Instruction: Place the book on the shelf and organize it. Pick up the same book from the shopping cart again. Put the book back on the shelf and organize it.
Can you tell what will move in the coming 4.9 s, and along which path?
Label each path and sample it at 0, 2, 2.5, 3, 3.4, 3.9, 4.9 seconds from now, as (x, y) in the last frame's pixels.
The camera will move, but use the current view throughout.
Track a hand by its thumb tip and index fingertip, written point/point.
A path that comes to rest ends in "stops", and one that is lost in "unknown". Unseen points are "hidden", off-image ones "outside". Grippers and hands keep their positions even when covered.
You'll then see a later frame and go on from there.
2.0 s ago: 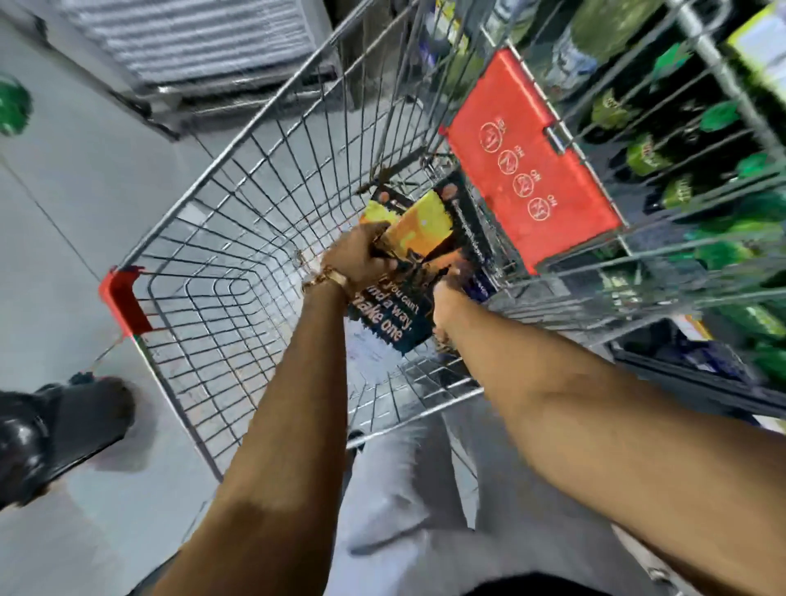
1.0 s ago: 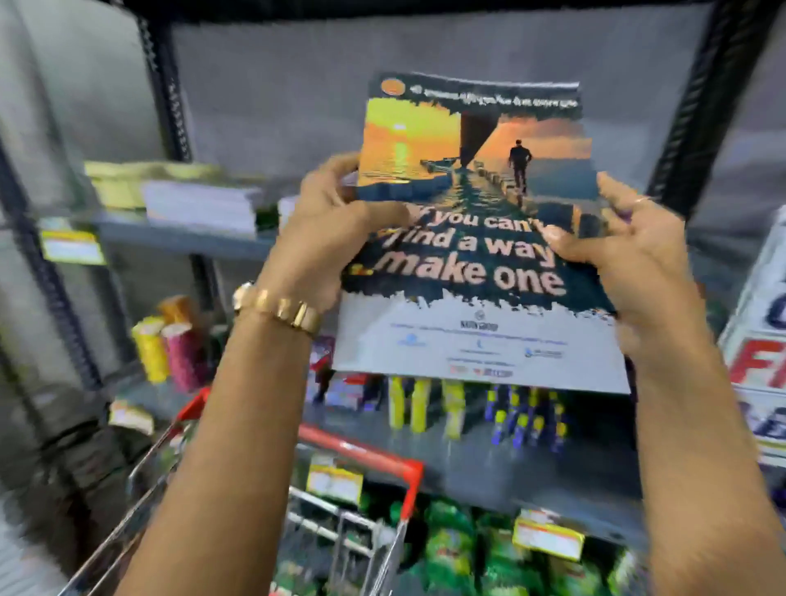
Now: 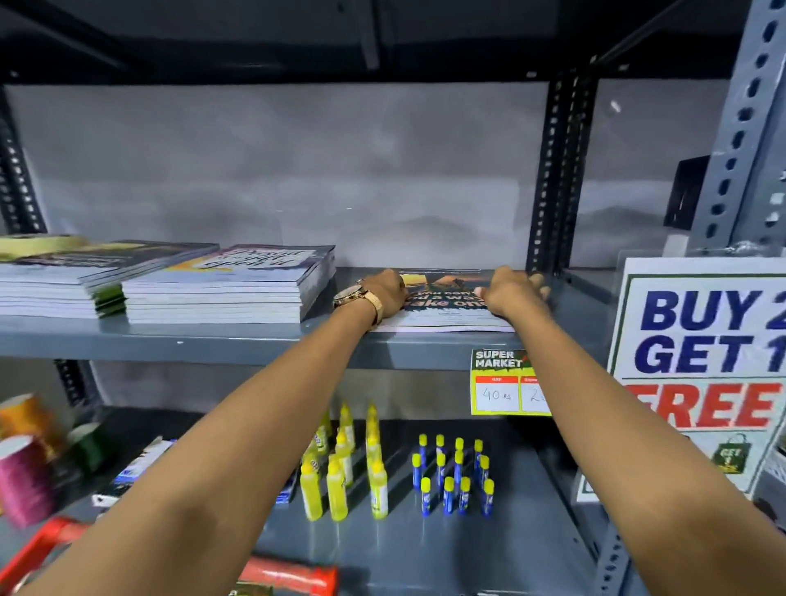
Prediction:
sunset-cover book 'If you can't find a way, make one': (442, 301) hidden hidden hidden (491, 374) (491, 374) hidden
sunset-cover book 'If you can't find a way, make one': hidden outside outside outside (289, 284) (444, 279) (453, 297)
left hand: (402, 290)/(396, 300) outside outside outside (238, 295)/(209, 264) (405, 269)/(380, 262) (410, 332)/(386, 316)

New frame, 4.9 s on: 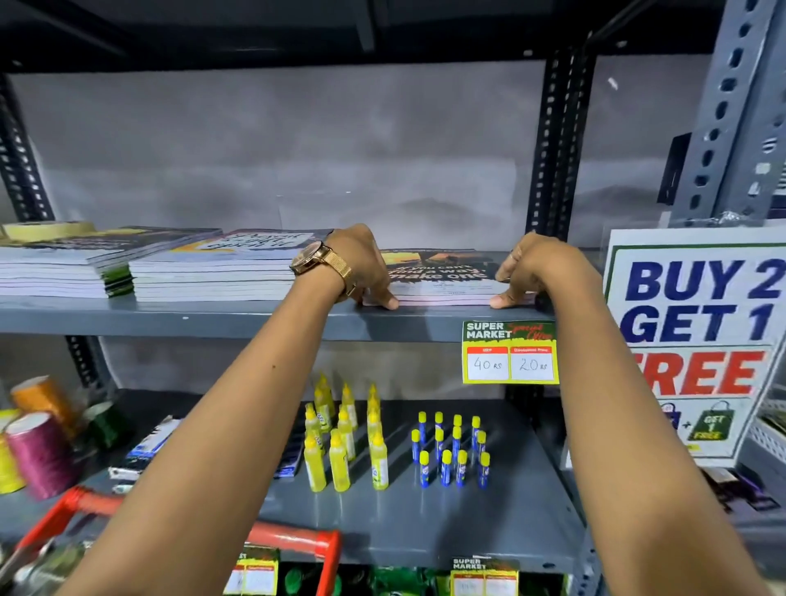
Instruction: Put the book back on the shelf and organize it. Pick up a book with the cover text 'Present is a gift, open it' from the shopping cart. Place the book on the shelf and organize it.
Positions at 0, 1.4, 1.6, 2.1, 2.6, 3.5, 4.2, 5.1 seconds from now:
sunset-cover book 'If you can't find a way, make one': (445, 270) hidden hidden hidden hidden (424, 295) (424, 295) hidden
watercolor-cover book 'Present is a gift, open it': outside outside outside outside outside (147, 398) (441, 265) (433, 269)
left hand: (404, 306)/(382, 292) outside outside outside outside (28, 461)/(23, 406) (386, 254)/(398, 250) (400, 308)/(377, 283)
right hand: (490, 307)/(508, 278) outside outside outside outside (218, 383)/(264, 358) (465, 254)/(487, 257) (462, 286)/(499, 277)

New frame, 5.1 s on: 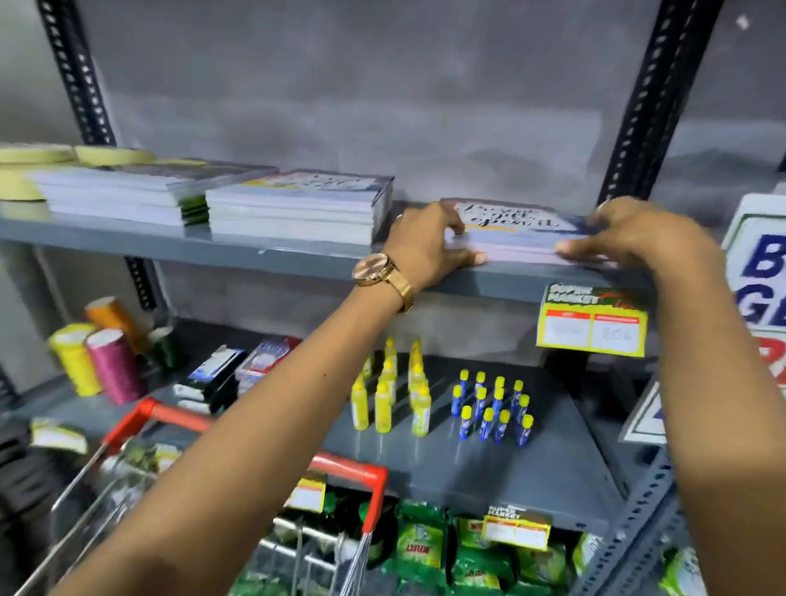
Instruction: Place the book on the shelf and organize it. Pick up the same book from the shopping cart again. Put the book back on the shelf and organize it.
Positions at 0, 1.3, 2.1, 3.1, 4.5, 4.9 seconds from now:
watercolor-cover book 'Present is a gift, open it': (516, 224) hidden hidden (526, 252) hidden hidden
watercolor-cover book 'Present is a gift, open it': hidden outside outside (518, 196) (529, 142) (523, 109)
left hand: (483, 260)/(457, 233) outside outside (516, 187)/(471, 186) (494, 96)/(454, 124) (478, 101)/(457, 104)
right hand: (551, 244)/(590, 238) outside outside (557, 199)/(569, 195) (583, 109)/(598, 115) (582, 114)/(640, 72)

